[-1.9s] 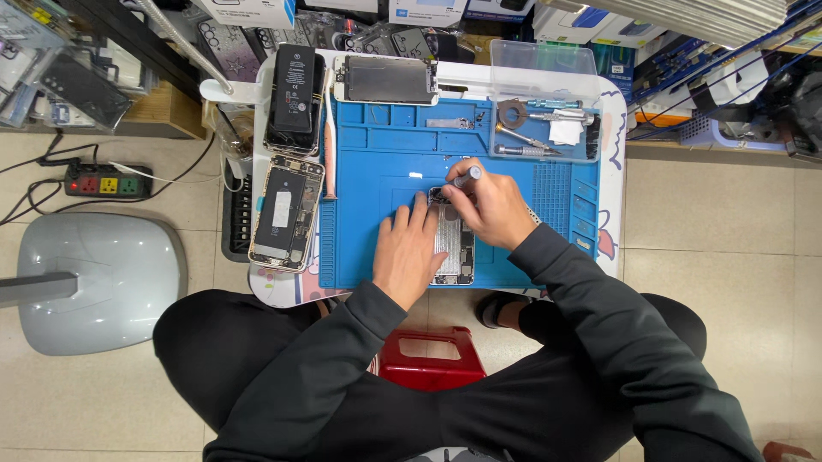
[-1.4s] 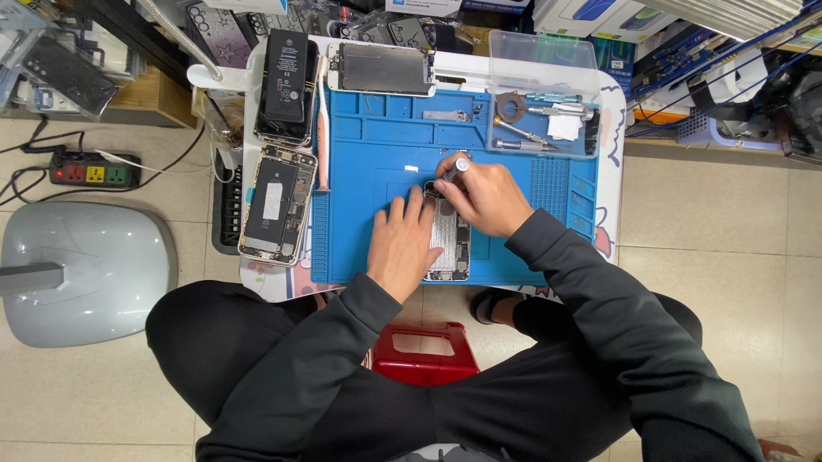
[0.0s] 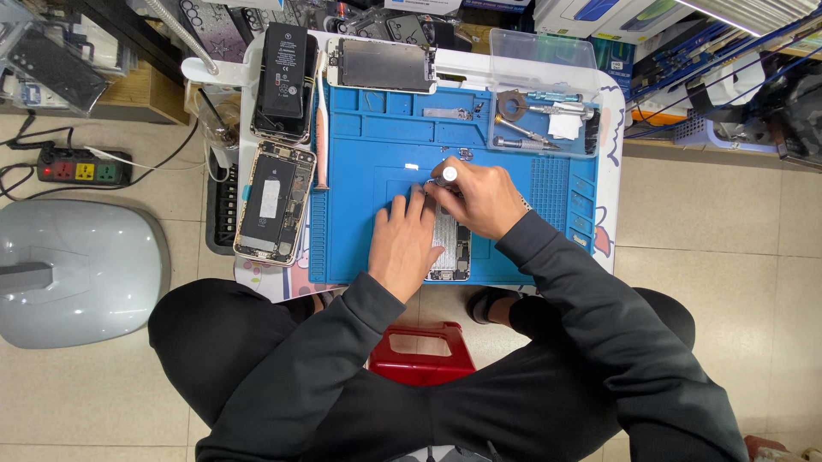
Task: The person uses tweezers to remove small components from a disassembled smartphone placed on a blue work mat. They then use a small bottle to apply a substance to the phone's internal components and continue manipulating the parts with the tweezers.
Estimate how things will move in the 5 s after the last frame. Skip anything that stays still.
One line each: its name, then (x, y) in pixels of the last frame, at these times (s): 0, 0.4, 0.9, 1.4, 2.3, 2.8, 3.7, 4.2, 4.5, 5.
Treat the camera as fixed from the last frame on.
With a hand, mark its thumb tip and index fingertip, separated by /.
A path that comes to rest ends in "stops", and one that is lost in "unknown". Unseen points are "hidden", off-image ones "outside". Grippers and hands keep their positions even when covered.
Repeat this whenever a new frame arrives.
silver precision screwdriver: (446, 177) (449, 178) (449, 176) (446, 171) (433, 187) (433, 186) (433, 185) stops

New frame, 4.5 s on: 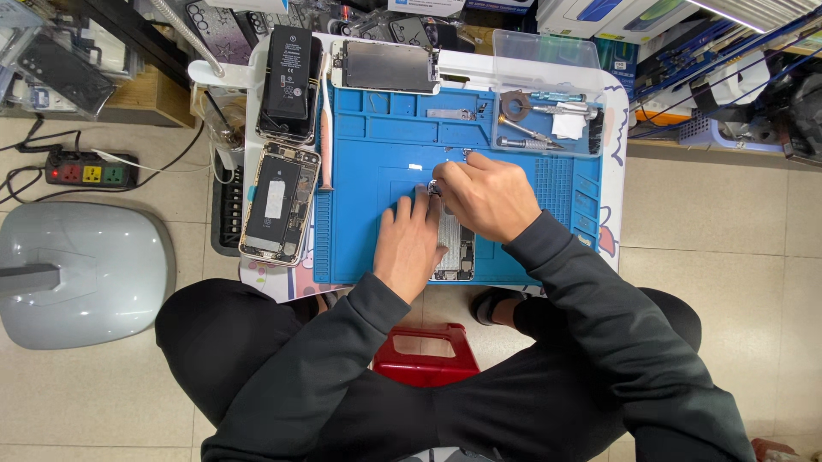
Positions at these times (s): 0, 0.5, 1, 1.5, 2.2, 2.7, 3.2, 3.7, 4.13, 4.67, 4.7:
silver precision screwdriver: (438, 185) (443, 182) (454, 182) (489, 169) (505, 159) (512, 153) (578, 112) (561, 126) (557, 133) stops
curved metal tweezers: hidden hidden hidden hidden hidden hidden (534, 205) (534, 205) (534, 205) (528, 183) (524, 179)
left hand: (444, 248)/(434, 198) (443, 249)/(433, 198) (444, 250)/(435, 199) (440, 233)/(431, 195) (447, 195)/(448, 186) (443, 190)/(445, 188) (442, 193)/(444, 191) (444, 195)/(445, 192) (450, 196)/(449, 195) stops
right hand: (447, 181)/(445, 178) (443, 187)/(444, 175) (447, 184)/(449, 174) (478, 172)/(488, 155) (486, 159)/(501, 144) (492, 153)/(509, 139) (569, 116)/(571, 96) (558, 133)/(556, 115) (529, 190)/(535, 185) (523, 188)/(530, 185) (522, 187)/(525, 182)

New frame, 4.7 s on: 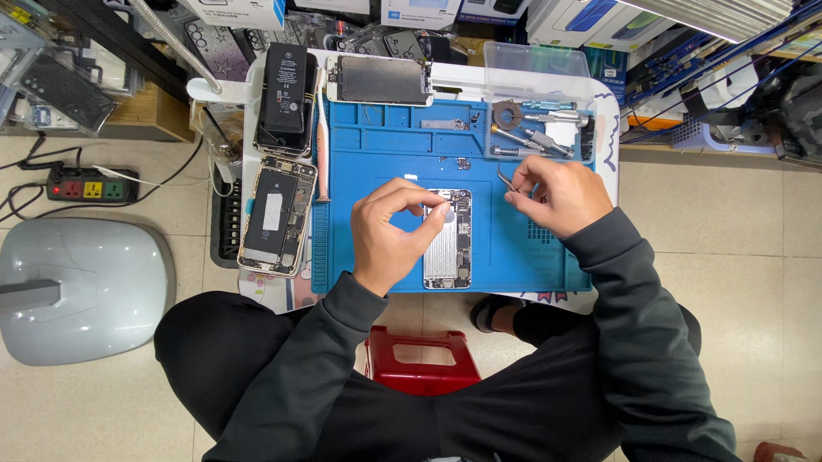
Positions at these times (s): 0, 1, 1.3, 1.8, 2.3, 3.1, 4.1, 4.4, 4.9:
curved metal tweezers: (515, 187) (533, 188) (527, 172) (537, 198) (529, 204) (526, 209) (519, 211) (517, 210) (493, 180)
left hand: (443, 207)/(443, 204) (446, 207)/(446, 204) (447, 205)/(448, 203) (455, 210)/(459, 205) (453, 208)/(458, 204) (453, 209)/(457, 204) (450, 206)/(452, 201) (451, 207)/(452, 202) (461, 257)/(461, 240)
right hand: (515, 195)/(518, 190) (520, 197)/(522, 191) (524, 186)/(524, 188) (489, 200)/(491, 201) (481, 202)/(480, 207) (476, 205)/(477, 214) (470, 204)/(471, 212) (469, 204)/(469, 212) (474, 181)/(473, 181)

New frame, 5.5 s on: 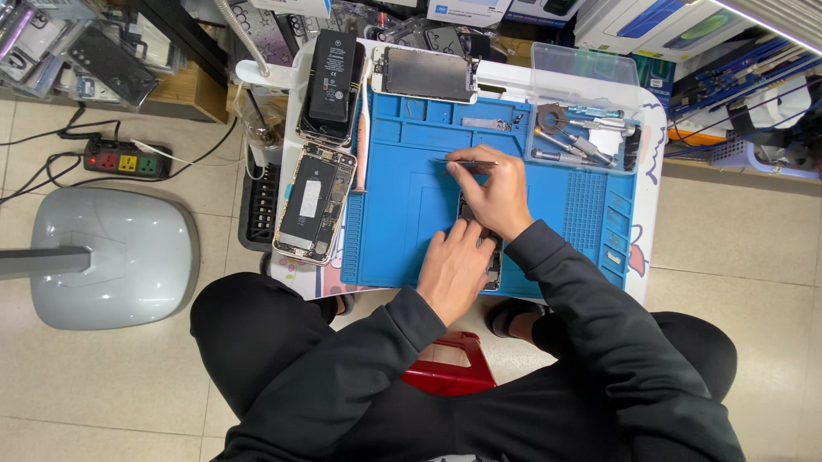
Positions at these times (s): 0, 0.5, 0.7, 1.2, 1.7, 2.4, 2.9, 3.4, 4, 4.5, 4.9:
curved metal tweezers: (470, 163) (459, 162) (464, 161) (464, 161) (463, 162) (510, 170) (593, 207) (589, 197) (598, 218) stops
right hand: (454, 162)/(447, 157) (450, 165)/(443, 160) (449, 166)/(443, 160) (452, 167)/(446, 160) (450, 167)/(443, 160) (486, 161)/(478, 154) (559, 198)/(543, 196) (564, 217)/(558, 217) (603, 140)/(602, 134) (587, 146)/(590, 141) (585, 148)/(592, 142)

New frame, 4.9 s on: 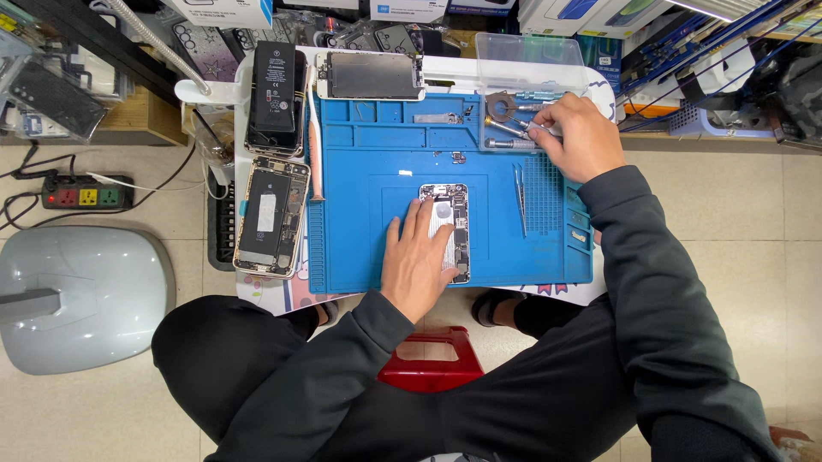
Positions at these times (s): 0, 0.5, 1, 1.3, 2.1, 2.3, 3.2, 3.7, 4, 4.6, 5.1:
silver precision screwdriver: (543, 130) (552, 121) (501, 155) (490, 150) (448, 167) (448, 168) (435, 169) (430, 170) (426, 176) stops
right hand: (535, 132)/(542, 125) (530, 121)/(536, 110) (489, 162)/(491, 160) (478, 159)/(476, 157) (436, 179)/(431, 170) (436, 179)/(431, 170) (429, 182)/(431, 163) (427, 164)/(432, 167) (424, 172)/(429, 172) (420, 180)/(431, 176) (427, 172)/(431, 173)

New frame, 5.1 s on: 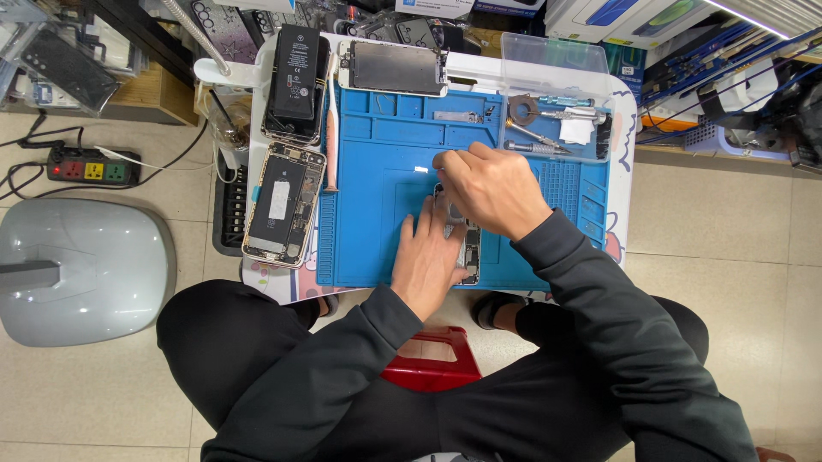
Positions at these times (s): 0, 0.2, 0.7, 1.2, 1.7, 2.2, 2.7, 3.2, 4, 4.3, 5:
silver precision screwdriver: (443, 175) (443, 175) (442, 175) (445, 175) (444, 174) (459, 175) (466, 173) (545, 131) (562, 135) stops
right hand: (447, 170)/(451, 171) (450, 177)/(454, 175) (446, 172)/(448, 169) (453, 171)/(454, 171) (448, 173)/(450, 169) (455, 179)/(452, 164) (462, 177)/(458, 161) (536, 137)/(540, 122) (568, 139)/(568, 127) (539, 163)/(535, 164) (534, 205)/(527, 203)

